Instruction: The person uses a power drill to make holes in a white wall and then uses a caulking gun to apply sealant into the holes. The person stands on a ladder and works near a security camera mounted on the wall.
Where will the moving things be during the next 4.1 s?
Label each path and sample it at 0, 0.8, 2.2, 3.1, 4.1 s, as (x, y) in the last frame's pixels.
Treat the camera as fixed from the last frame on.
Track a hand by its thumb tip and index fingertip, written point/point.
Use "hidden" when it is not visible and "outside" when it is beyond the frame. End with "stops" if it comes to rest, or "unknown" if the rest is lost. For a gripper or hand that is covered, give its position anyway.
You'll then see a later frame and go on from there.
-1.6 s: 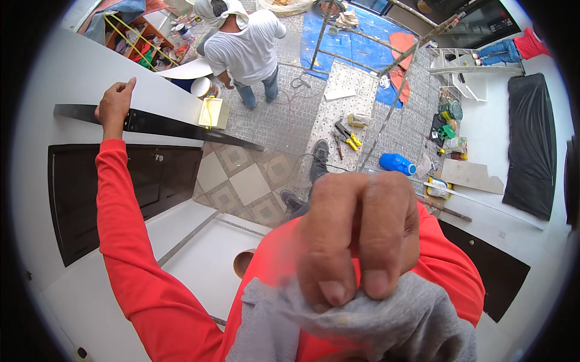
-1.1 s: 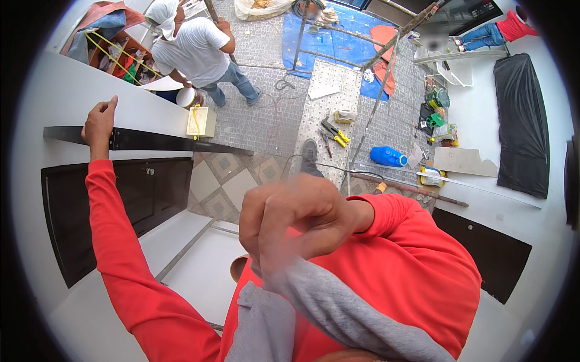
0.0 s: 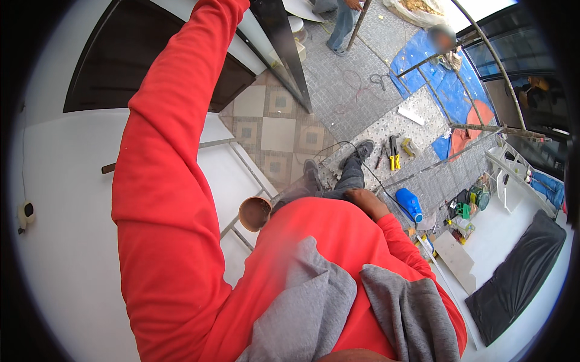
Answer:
left hand: outside outside (244, 138)/(239, 137) (178, 218)/(169, 227) (183, 219)/(178, 227)
right hand: (347, 204)/(345, 192) (348, 200)/(349, 189) (359, 176)/(359, 164) outside outside

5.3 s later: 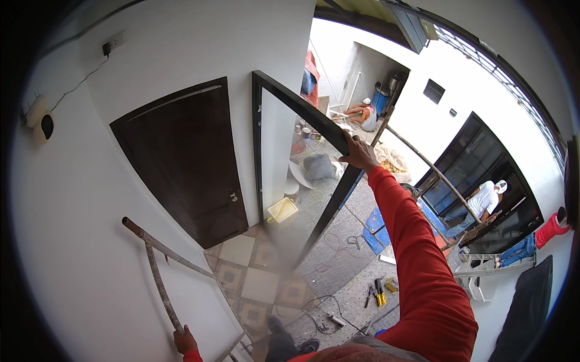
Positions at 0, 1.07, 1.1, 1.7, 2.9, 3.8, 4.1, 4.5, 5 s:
left hand: (186, 326)/(181, 332) (176, 295)/(166, 300) (177, 295)/(167, 299) (173, 295)/(166, 299) stops
right hand: (341, 162)/(346, 130) (348, 162)/(356, 133) (348, 163)/(356, 133) (343, 153)/(356, 139) (343, 155)/(356, 143) (335, 264)/(305, 253) (306, 327)/(292, 317) (289, 346)/(290, 346) (316, 285)/(344, 310)

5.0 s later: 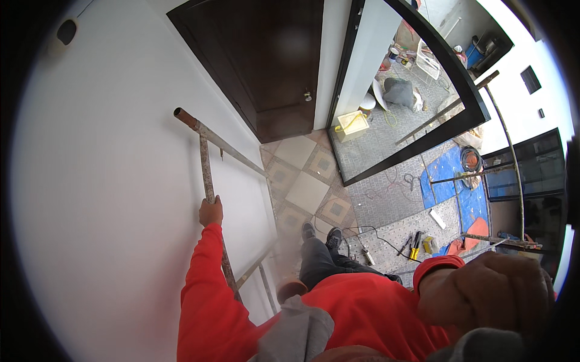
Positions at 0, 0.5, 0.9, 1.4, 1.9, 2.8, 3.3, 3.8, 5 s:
left hand: (217, 197)/(210, 203) (218, 195)/(209, 202) (215, 194)/(205, 199) stops

